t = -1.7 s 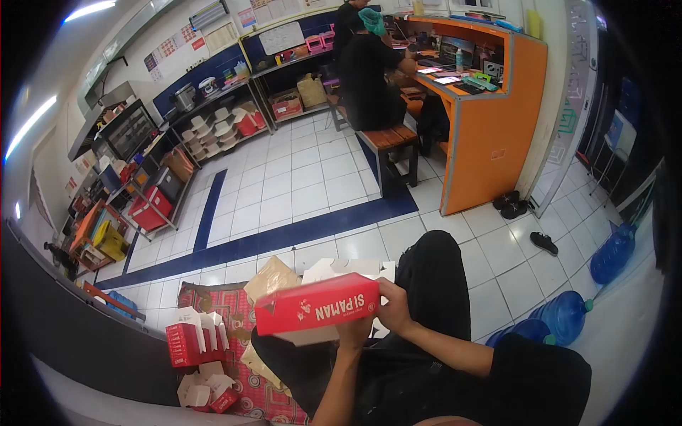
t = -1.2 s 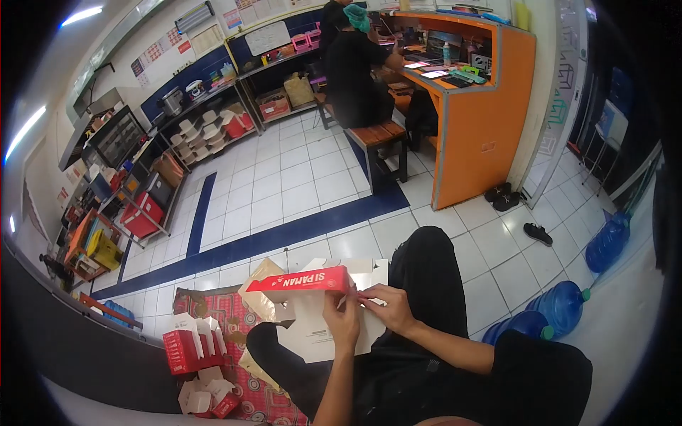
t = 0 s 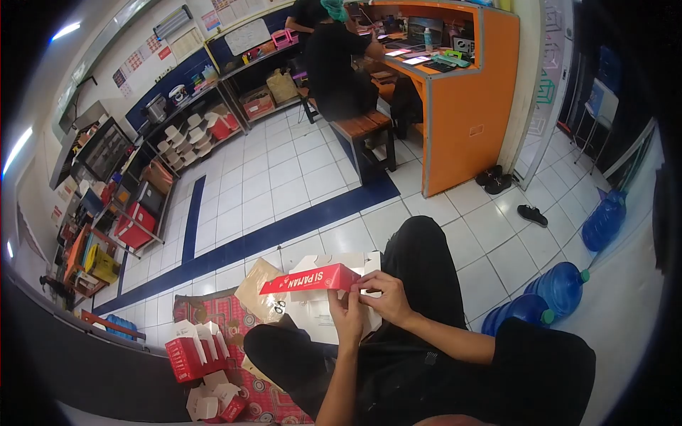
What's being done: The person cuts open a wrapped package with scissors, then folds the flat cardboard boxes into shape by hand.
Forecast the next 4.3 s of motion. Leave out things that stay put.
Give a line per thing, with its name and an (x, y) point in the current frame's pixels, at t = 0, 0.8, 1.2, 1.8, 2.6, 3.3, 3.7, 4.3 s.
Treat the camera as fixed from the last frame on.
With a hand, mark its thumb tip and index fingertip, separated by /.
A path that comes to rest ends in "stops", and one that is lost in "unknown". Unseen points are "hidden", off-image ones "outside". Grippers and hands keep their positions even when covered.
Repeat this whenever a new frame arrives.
red and white cardboard food box: (318, 295) (288, 285) (333, 270) (301, 323) (291, 315) (294, 291) (332, 296) (326, 299)
left hand: (353, 286)/(342, 273) (342, 291)/(328, 280) (349, 300)/(347, 289) (342, 291)/(330, 281) (334, 292)/(317, 281) (354, 297)/(345, 283) (348, 312)/(349, 297) (325, 299)/(324, 294)
right hand: (359, 297)/(358, 286) (359, 317)/(353, 278) (365, 287)/(368, 260) (358, 289)/(361, 276) (361, 295)/(351, 290) (362, 286)/(356, 278) (366, 278)/(358, 273) (364, 284)/(358, 275)

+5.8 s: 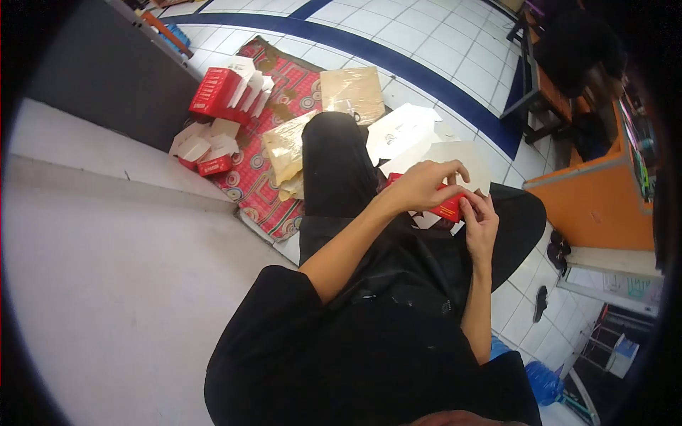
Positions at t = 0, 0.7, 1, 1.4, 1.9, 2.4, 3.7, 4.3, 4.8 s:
red and white cardboard food box: (445, 186) (449, 166) (344, 83) (149, 115) (194, 138) stops
red and white cardboard food box: (407, 141) (407, 141) (407, 141) (407, 141) (407, 141) (433, 168) (434, 160) (444, 158) (436, 158)
left hand: (460, 189)/(463, 177) (450, 183)/(448, 171) (304, 95)/(297, 84) (230, 103)/(199, 86) (367, 153)/(358, 128) (400, 170)/(406, 151) (421, 181)/(420, 179) (440, 179)/(444, 179) (444, 187)/(450, 183)
right hand: (463, 201)/(463, 190) (446, 205)/(467, 169) (469, 201)/(490, 171) (537, 212)/(547, 183) unknown

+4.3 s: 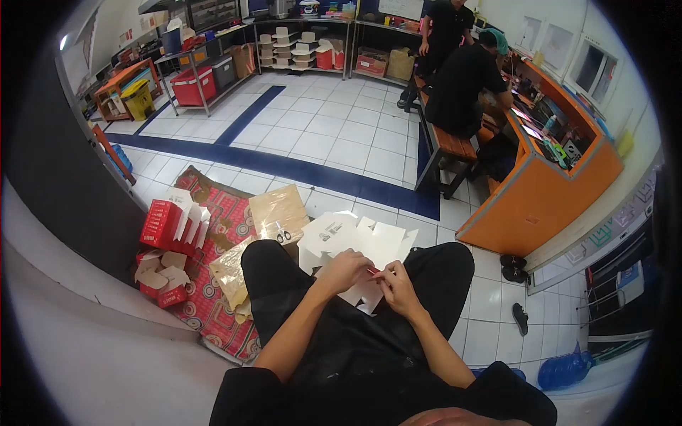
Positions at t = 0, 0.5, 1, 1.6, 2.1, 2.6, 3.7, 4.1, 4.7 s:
red and white cardboard food box: (360, 249) (355, 252) (354, 253) (352, 253) (376, 221) (344, 250) stops
left hand: (364, 267)/(367, 265) (369, 272)/(373, 267) (373, 276)/(377, 273) (374, 272)/(380, 268) (385, 256)/(385, 247) (392, 269)/(397, 254) (382, 254)/(381, 244) stops
right hand: (382, 281)/(379, 276) (387, 275)/(390, 272) (381, 281)/(383, 276) (383, 278)/(386, 273) (379, 276)/(390, 260) (390, 263)/(394, 254) (385, 268)/(386, 259) stops

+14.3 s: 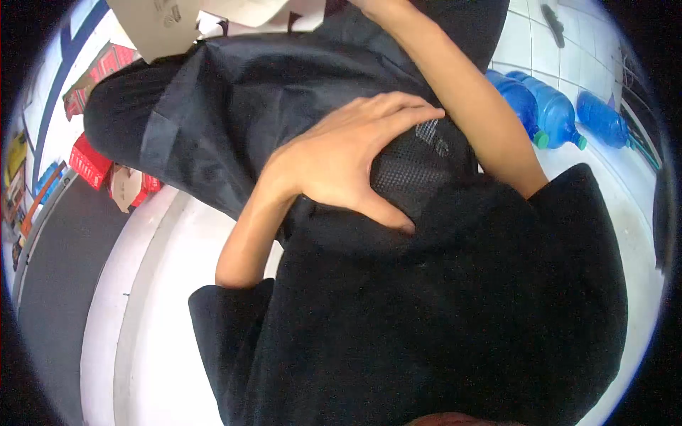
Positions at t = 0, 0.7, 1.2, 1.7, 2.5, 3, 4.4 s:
red and white cardboard food box: hidden (157, 1) outside outside outside outside outside

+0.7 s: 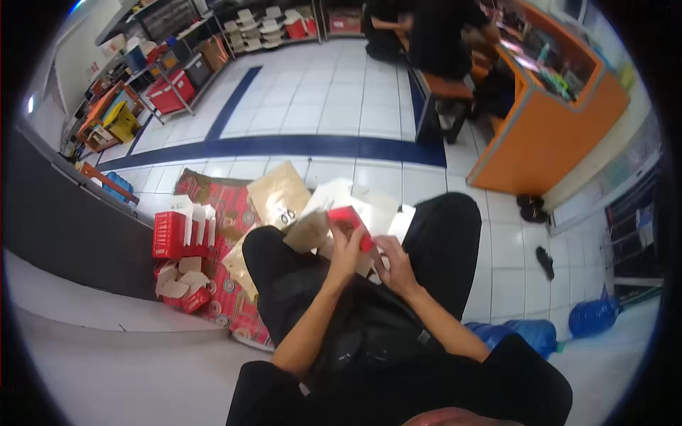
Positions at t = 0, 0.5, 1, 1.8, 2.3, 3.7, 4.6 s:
red and white cardboard food box: (339, 228) (356, 226) (347, 227) (349, 225) (368, 217) (366, 224) (360, 220)
left hand: (361, 227)/(347, 215) (382, 226)/(369, 214) (373, 229)/(364, 212) (380, 233)/(375, 217) (371, 243)/(376, 235) (366, 236)/(366, 231) (369, 232)/(367, 231)
right hand: (377, 255)/(376, 240) (398, 235)/(411, 228) (387, 243)/(384, 233) (388, 235)/(388, 225) (396, 231)/(395, 214) (383, 242)/(383, 228) (386, 240)/(388, 221)

